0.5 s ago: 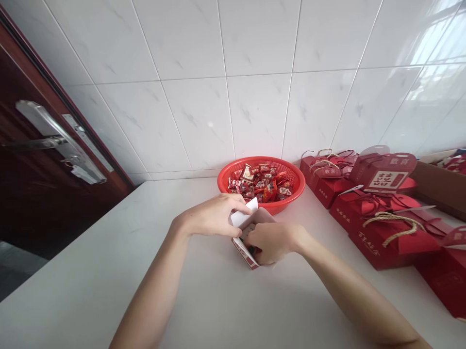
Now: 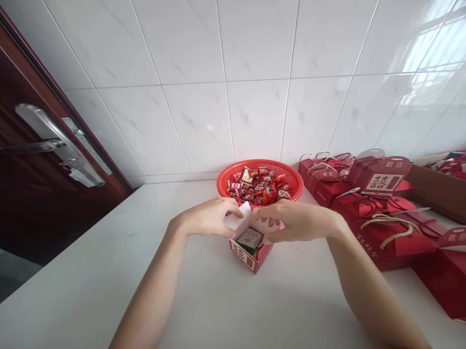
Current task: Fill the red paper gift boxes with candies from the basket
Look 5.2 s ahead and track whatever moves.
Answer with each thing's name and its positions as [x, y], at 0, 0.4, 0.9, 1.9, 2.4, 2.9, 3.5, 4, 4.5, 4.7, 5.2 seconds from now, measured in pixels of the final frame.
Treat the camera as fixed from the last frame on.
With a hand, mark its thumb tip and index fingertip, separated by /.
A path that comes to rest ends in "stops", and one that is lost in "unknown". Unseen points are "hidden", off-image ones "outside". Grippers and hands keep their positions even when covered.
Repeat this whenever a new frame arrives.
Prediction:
red gift box with double-happiness label: [252, 244] [251, 248] [251, 248] [252, 249] [251, 249] [251, 250] [250, 255] [250, 255] [251, 253] [252, 258] [258, 255]
right hand: [267, 241]/[255, 235] [254, 234]/[254, 222] [247, 235]/[259, 221] [247, 240]/[256, 219] [266, 230]/[261, 221] [271, 227]/[263, 224] [269, 230]/[264, 221] [262, 237]/[256, 227] [262, 242]/[262, 245] [264, 237]/[263, 244] [267, 238]/[264, 238]

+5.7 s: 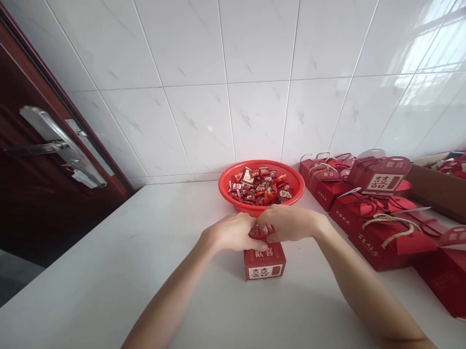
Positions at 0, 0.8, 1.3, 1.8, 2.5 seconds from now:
red gift box with double-happiness label: [264, 255] [263, 255] [267, 255] [276, 247] [284, 248]
left hand: [265, 252]/[263, 240] [258, 266]/[260, 239] [263, 277]/[263, 238] [278, 260]/[262, 237] [274, 238]/[277, 236]
right hand: [268, 240]/[267, 242] [265, 238]/[266, 246] [267, 233]/[264, 233] [286, 238]/[274, 230] [271, 257]/[277, 230]

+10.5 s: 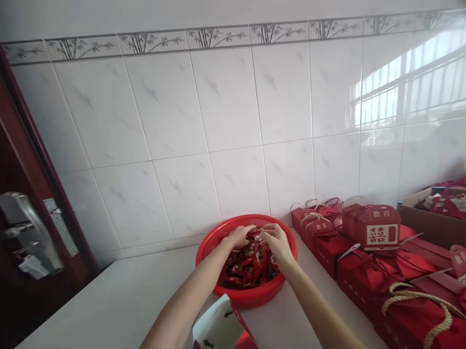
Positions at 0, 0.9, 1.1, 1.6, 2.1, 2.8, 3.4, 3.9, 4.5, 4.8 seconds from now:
right hand: [262, 234]/[263, 228] [255, 231]/[263, 234] [254, 234]/[263, 235] [265, 226]/[269, 229] [265, 224]/[266, 228] [269, 220]/[271, 222] [269, 221]/[271, 223] [268, 221]/[270, 222] [270, 226]/[273, 227] [267, 226]/[270, 226]

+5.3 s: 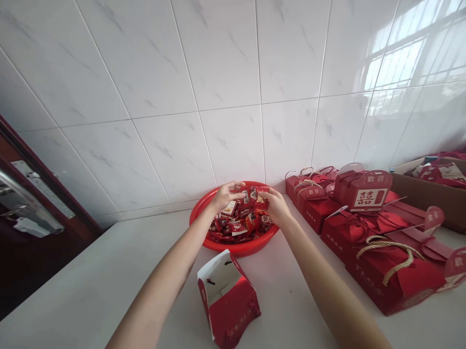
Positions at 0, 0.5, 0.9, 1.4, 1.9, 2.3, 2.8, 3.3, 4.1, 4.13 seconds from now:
handful of red-wrapped candies: [262, 201] [264, 202] [264, 202] [264, 202] [263, 201] [265, 202] [265, 213] [247, 224] [253, 220] [254, 220]
small bunch of wrapped candies: hidden hidden hidden hidden hidden [234, 199] [211, 218] [215, 240] [216, 266] [219, 270]
left hand: [247, 196]/[245, 187] [240, 195]/[245, 195] [233, 217]/[242, 214] [240, 213]/[237, 214] unknown
right hand: [257, 193]/[260, 192] [259, 192]/[263, 194] [259, 193]/[265, 194] [259, 192]/[264, 195] [257, 192]/[262, 195] [258, 194]/[263, 195] [257, 201]/[259, 200] [231, 225]/[237, 228] [242, 221]/[255, 230] [241, 221]/[255, 231]

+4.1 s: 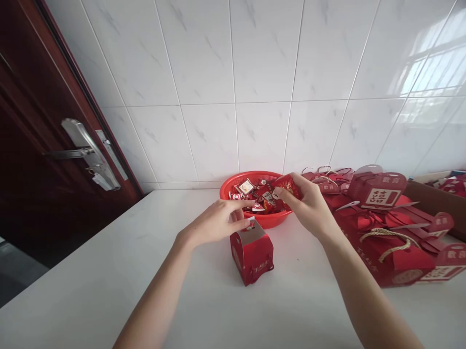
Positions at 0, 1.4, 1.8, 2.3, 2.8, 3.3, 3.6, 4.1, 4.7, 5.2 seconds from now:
red gift box with red cord handles: [252, 253] [253, 250] [256, 246] [257, 250] [257, 250] [257, 248] [258, 249] [267, 253] [274, 256] [276, 257]
handful of red-wrapped candies: [285, 188] [265, 199] [256, 211] [262, 212] [261, 223] hidden hidden hidden hidden hidden
left hand: [251, 222]/[258, 208] [243, 233]/[240, 236] [248, 236]/[251, 225] [252, 251]/[257, 231] [251, 255]/[259, 226] [252, 255]/[257, 220] [254, 250]/[263, 221] [263, 247]/[255, 255] [268, 246]/[265, 231] [271, 253]/[264, 238]
right hand: [276, 187]/[285, 196] [260, 195]/[264, 199] [253, 209]/[262, 214] [259, 208]/[260, 208] [262, 229]/[254, 216] [265, 221]/[258, 214] [266, 251]/[258, 237] [278, 239]/[281, 234] [286, 239]/[281, 233] [282, 246]/[278, 239]

